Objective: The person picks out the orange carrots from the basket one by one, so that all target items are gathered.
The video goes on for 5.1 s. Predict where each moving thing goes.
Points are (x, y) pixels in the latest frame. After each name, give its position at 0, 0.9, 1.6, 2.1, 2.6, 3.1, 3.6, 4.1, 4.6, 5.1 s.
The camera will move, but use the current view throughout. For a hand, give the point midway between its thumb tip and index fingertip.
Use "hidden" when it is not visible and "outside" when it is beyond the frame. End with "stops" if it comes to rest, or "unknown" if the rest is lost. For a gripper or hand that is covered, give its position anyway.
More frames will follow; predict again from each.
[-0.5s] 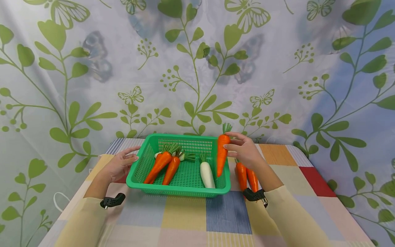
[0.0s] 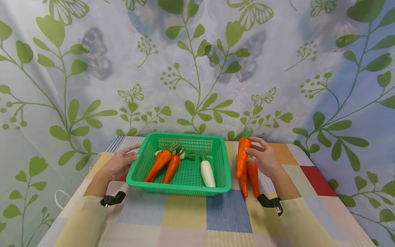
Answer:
orange carrot: (243, 155) (261, 170) (264, 174) stops
right hand: (250, 144) (267, 159) (268, 164) (267, 164) (267, 164) (268, 163) (264, 159) (249, 159) (232, 159) (215, 157)

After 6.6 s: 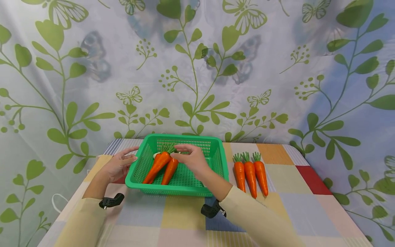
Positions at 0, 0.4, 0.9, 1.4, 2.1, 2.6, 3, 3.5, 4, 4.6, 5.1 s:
right hand: (174, 151) (172, 149) (169, 146) (164, 150) (161, 154) (162, 155) (162, 156) (163, 155) (162, 154) (163, 149) (169, 147)

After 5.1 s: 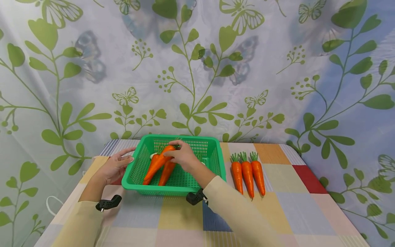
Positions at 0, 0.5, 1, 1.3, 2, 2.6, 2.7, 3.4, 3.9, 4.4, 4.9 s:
orange carrot: (160, 161) (167, 158) (175, 157) (180, 158) (194, 159) (210, 160) (213, 160) (235, 164) (249, 166) (256, 168) (266, 170)
right hand: (167, 149) (175, 146) (182, 144) (187, 144) (202, 144) (218, 144) (221, 145) (243, 148) (255, 151) (263, 154) (272, 157)

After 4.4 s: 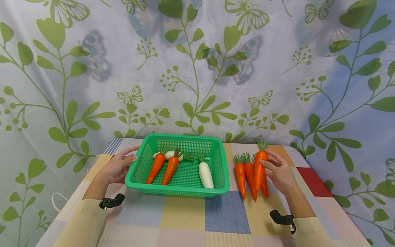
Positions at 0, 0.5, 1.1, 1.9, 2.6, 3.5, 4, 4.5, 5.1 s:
orange carrot: (260, 169) (271, 174) (272, 177) stops
right hand: (267, 155) (276, 158) (276, 163) (272, 164) (273, 165) (274, 161) (265, 154) (248, 150) (230, 147)

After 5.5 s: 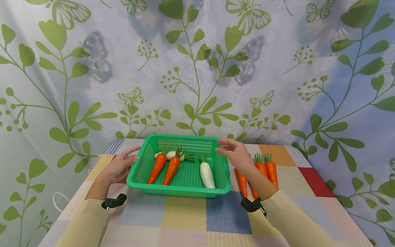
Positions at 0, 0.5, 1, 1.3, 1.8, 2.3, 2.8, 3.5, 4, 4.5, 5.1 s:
right hand: (219, 146) (205, 148) (191, 152) (187, 153) (180, 156) (177, 160) (174, 157) (175, 156) (175, 158) (174, 161) (173, 162)

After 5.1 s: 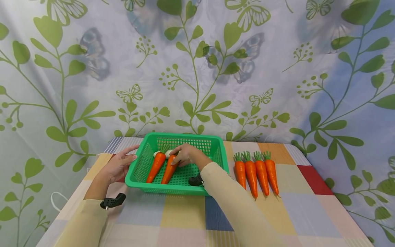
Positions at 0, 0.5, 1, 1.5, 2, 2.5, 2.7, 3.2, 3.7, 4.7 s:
orange carrot: (170, 168) (173, 169) (176, 166) (178, 164) (183, 162) (188, 159) (190, 157) (198, 159) (212, 161) (250, 169)
right hand: (172, 160) (175, 159) (178, 156) (180, 152) (185, 149) (192, 145) (196, 144) (202, 143) (219, 144) (260, 152)

